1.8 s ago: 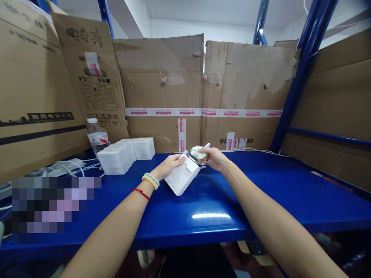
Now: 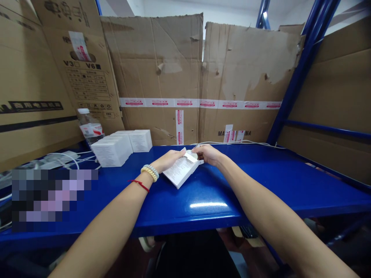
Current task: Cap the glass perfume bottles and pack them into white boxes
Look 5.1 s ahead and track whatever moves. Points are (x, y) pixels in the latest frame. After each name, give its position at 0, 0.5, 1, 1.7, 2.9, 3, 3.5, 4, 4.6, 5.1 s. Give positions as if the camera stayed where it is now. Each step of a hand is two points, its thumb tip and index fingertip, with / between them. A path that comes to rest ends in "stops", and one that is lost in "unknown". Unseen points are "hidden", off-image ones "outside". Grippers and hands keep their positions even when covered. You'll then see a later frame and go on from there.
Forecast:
white perfume box: (181, 169) (181, 169) (181, 168) (183, 167) (185, 161) (184, 161) (184, 159) stops
left hand: (189, 150)/(189, 159) (188, 154)/(188, 160) (188, 153)/(188, 158) (188, 151)/(187, 155) (187, 150)/(181, 144) (188, 151)/(182, 144) (184, 159)/(178, 147) (180, 145)/(177, 139) (185, 160)/(183, 138) (188, 160)/(184, 145)
right hand: (191, 152)/(193, 152) (192, 149)/(194, 150) (191, 148)/(192, 150) (190, 147)/(194, 148) (189, 145)/(188, 149) (189, 145)/(188, 150) (194, 143)/(196, 144) (192, 145)/(195, 147) (191, 144)/(195, 144) (194, 143)/(195, 142)

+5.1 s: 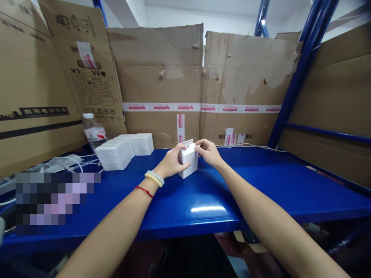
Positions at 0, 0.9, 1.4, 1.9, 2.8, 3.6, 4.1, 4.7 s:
left hand: (189, 164)/(186, 149) (188, 157)/(184, 152) (187, 158)/(184, 152) (186, 155)/(184, 152) (184, 153)/(178, 142) (183, 153)/(185, 147) (183, 153)/(186, 149) (186, 152)/(186, 151)

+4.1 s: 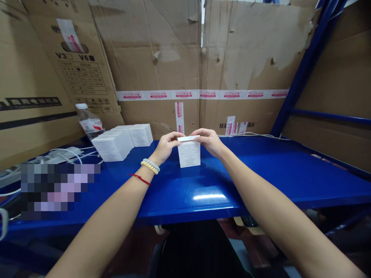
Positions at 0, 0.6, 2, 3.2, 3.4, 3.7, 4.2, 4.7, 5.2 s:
white perfume box: (189, 153) (189, 153) (190, 154) (187, 151) (190, 150) (189, 148) (155, 139) (140, 141) (138, 140)
left hand: (181, 143)/(184, 138) (184, 142)/(184, 140) (185, 146)/(184, 145) (187, 155)/(183, 136) (192, 156)/(189, 136) (191, 156)/(188, 137) (163, 146)/(156, 130) (153, 144)/(143, 130) (150, 143)/(139, 131)
right hand: (194, 139)/(193, 136) (195, 142)/(192, 138) (194, 148)/(194, 143) (191, 153)/(182, 140) (194, 148)/(186, 139) (201, 138)/(196, 135) (196, 151)/(194, 150) (196, 156)/(193, 155) (196, 156)/(194, 155)

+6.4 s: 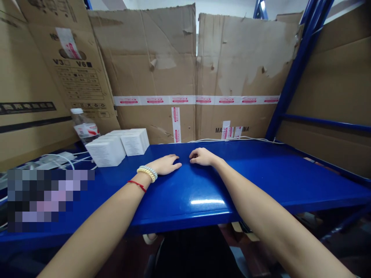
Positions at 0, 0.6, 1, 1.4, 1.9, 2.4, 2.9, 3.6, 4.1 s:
white perfume box: (101, 155) (101, 155) (101, 155) (101, 155) (101, 155) (107, 155) (108, 157) (132, 153) (132, 150)
left hand: (182, 163)/(179, 157) (182, 163)/(179, 157) (182, 163)/(179, 157) (182, 163)/(179, 157) (182, 164)/(179, 157) (131, 138)/(103, 130) (118, 151)/(87, 141) (142, 152)/(125, 138) (142, 150)/(126, 140)

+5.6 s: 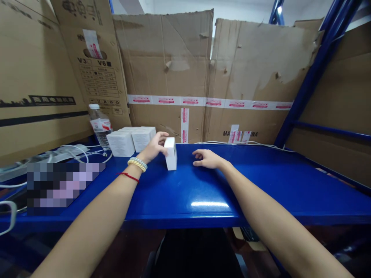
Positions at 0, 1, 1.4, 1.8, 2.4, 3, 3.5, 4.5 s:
white perfume box: (170, 154) (187, 156) (187, 156) (188, 159) (188, 160) (188, 158) (187, 151) (188, 153)
left hand: (167, 150)/(169, 135) (181, 140)/(182, 140) (181, 143)/(178, 142) (183, 148)/(179, 143) (184, 148)/(181, 143) (184, 169)/(188, 158) (189, 162)/(185, 146) (183, 165)/(188, 143)
right hand: (194, 164)/(191, 154) (193, 152)/(191, 144) (191, 159)/(188, 149) (192, 160)/(188, 151) (192, 163)/(187, 155) (191, 159)/(190, 156) (188, 153)/(189, 150) (192, 153)/(190, 141)

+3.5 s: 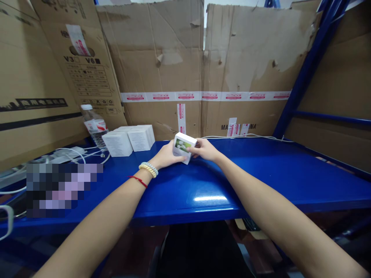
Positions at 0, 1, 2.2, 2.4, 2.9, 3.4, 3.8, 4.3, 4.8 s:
white perfume box: (184, 148) (185, 149) (180, 147) (182, 146) (180, 148) (177, 137) (181, 137) (185, 155) (183, 148)
left hand: (187, 158)/(182, 142) (182, 162)/(185, 139) (180, 161)/(178, 138) (183, 162)/(178, 137) (175, 150)/(175, 141) (180, 142)/(177, 142) (182, 141)/(168, 134) (184, 170)/(184, 142) (182, 159)/(176, 139)
right hand: (186, 149)/(186, 146) (189, 149)/(187, 137) (187, 155)/(183, 134) (185, 155)/(183, 134) (187, 147)/(185, 139) (186, 148)/(188, 137) (189, 145)/(190, 137) (193, 153)/(190, 149) (194, 154)/(190, 145)

